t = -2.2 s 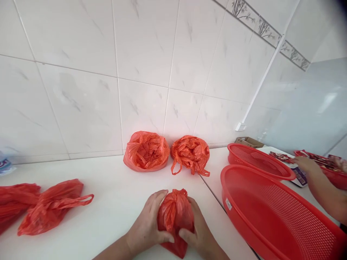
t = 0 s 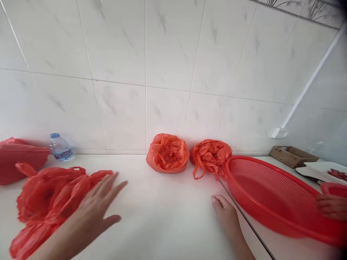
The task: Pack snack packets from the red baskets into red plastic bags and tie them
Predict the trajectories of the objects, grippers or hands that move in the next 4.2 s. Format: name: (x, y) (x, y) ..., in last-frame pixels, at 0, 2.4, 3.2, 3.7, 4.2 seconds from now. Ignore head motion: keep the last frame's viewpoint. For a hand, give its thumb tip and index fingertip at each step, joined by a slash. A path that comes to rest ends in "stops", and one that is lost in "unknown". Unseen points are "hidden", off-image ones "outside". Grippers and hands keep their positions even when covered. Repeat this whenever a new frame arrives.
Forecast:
red plastic bag: hidden (219, 185) (209, 186) (195, 216) (201, 224)
left hand: (116, 206)/(125, 184) (216, 185)/(214, 186) (213, 163)/(215, 156) (212, 162)/(212, 156) (219, 166)/(218, 159)
right hand: (213, 199)/(212, 201) (230, 190)/(235, 189) (216, 212)/(221, 210) (198, 229)/(204, 228) (203, 205)/(198, 205)

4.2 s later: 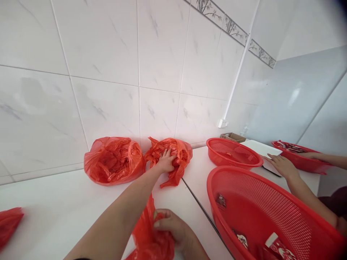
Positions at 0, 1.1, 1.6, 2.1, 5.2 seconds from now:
red plastic bag: (151, 237) (131, 202) (141, 212) (134, 229) (145, 249)
left hand: (177, 163)/(176, 156) (114, 206)/(124, 208) (108, 199)/(112, 202) (141, 251)/(137, 230) outside
right hand: (154, 213)/(150, 215) (157, 214)/(156, 204) (169, 200)/(161, 200) (142, 230)/(140, 223) (189, 238)/(184, 233)

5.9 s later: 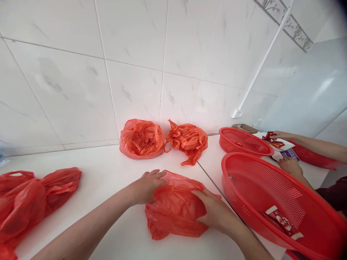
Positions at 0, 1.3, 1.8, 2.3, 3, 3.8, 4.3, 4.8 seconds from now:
red plastic bag: (176, 206) hidden hidden (187, 201) (186, 199) (192, 202) (183, 202) (180, 176)
bunch of red and white snack packets: (282, 221) hidden (233, 188) (246, 174) (183, 196) (183, 196) (183, 196) (174, 186)
small dark snack packet: (232, 178) (232, 178) (232, 178) (232, 178) (222, 178) (208, 178) (186, 185) hidden

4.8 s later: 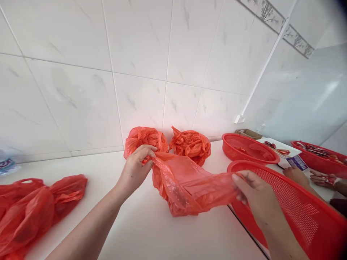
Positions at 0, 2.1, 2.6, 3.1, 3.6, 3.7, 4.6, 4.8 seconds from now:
red plastic bag: (184, 186) (192, 208) (198, 202) (186, 185) (186, 201) (183, 198) (181, 208) (182, 210)
bunch of red and white snack packets: (178, 196) (189, 195) (190, 197) hidden hidden hidden hidden hidden
left hand: (150, 160)/(154, 162) (174, 168)/(173, 173) (176, 168)/(175, 176) (163, 154)/(167, 162) (194, 188)/(194, 170) (184, 173)/(185, 172) unknown
right hand: (233, 176)/(232, 183) (239, 215)/(240, 224) (221, 223)/(225, 185) (210, 159)/(207, 158) unknown

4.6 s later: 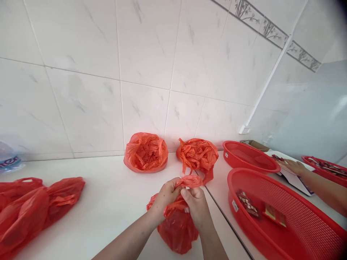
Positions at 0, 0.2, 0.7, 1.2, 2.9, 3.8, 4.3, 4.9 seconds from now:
red plastic bag: (177, 224) (179, 225) (178, 223) (180, 220) (67, 183) (73, 171) stops
red plastic bag: hidden hidden hidden hidden hidden (202, 162) (196, 156) (196, 154)
right hand: (183, 187)/(179, 184) (189, 180)/(186, 187) (180, 190)/(179, 178) (194, 185)/(190, 180) (194, 188)/(192, 186) (194, 186)/(190, 187) (202, 182)/(209, 178) (202, 176)/(206, 167)

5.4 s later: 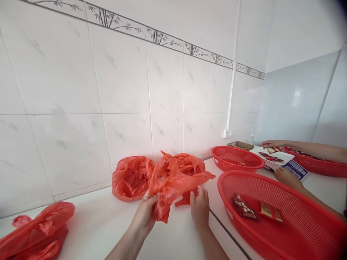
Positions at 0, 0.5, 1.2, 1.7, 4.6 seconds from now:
red plastic bag: (173, 186) (188, 205) (192, 207) (179, 214) (181, 236)
left hand: (163, 193)/(163, 191) (176, 233)/(181, 213) (158, 202)/(156, 210) (166, 210)/(165, 209) (161, 236)/(175, 226)
right hand: (193, 192)/(195, 188) (197, 199)/(182, 200) (191, 202)/(190, 204) unknown

